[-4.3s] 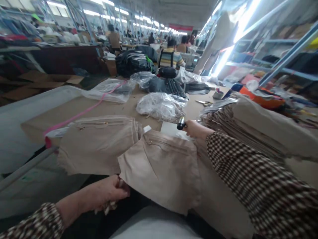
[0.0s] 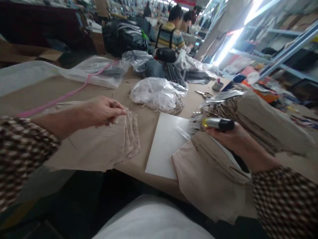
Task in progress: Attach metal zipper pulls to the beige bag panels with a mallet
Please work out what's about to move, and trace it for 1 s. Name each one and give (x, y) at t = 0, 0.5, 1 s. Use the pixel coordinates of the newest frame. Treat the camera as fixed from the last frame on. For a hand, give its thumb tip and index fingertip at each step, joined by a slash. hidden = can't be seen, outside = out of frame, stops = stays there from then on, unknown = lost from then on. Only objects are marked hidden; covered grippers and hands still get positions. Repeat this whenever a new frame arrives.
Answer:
black-handled mallet with yellow tip: (220, 125) (224, 170) (192, 152)
beige zippered bag panel: (211, 179) (209, 180) (164, 169)
left hand: (126, 112)/(123, 114) (184, 152)/(184, 154) (126, 147)/(125, 150)
right hand: (206, 130)/(206, 127) (220, 168)/(219, 172) (187, 156)/(185, 156)

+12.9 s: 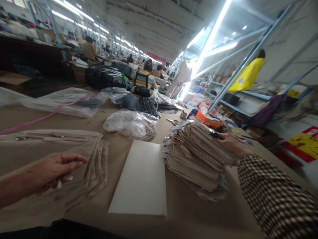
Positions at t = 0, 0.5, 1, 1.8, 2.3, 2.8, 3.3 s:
black-handled mallet with yellow tip: (215, 135) (234, 111) (182, 114) (148, 163) (155, 157) (165, 159) (155, 164)
bunch of zipper pulls: hidden (64, 186) (78, 215) (137, 181) (143, 182) (150, 175) hidden
beige zippered bag panel: (214, 141) (225, 127) (175, 182) (144, 211) (144, 211) (144, 211) (146, 206)
right hand: (214, 139)/(212, 139) (228, 118)/(226, 118) (175, 129)/(178, 130) (140, 174)/(140, 175) (150, 164)/(152, 167) (155, 163)/(157, 163) (154, 173)/(154, 175)

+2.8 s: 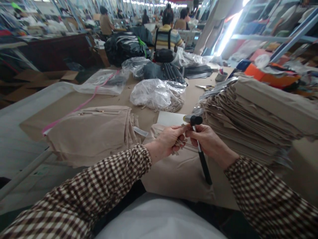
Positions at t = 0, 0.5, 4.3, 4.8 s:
black-handled mallet with yellow tip: (196, 127) (184, 134) hidden (175, 107)
bunch of zipper pulls: (179, 143) hidden hidden (118, 133)
beige zippered bag panel: (176, 171) (177, 168) (77, 126) (77, 126)
beige zippered bag panel: (273, 101) (273, 101) hidden (177, 159)
left hand: (192, 125)/(188, 132) (180, 137)/(178, 140) unknown
right hand: (184, 131)/(186, 132) (184, 142)/(184, 144) unknown

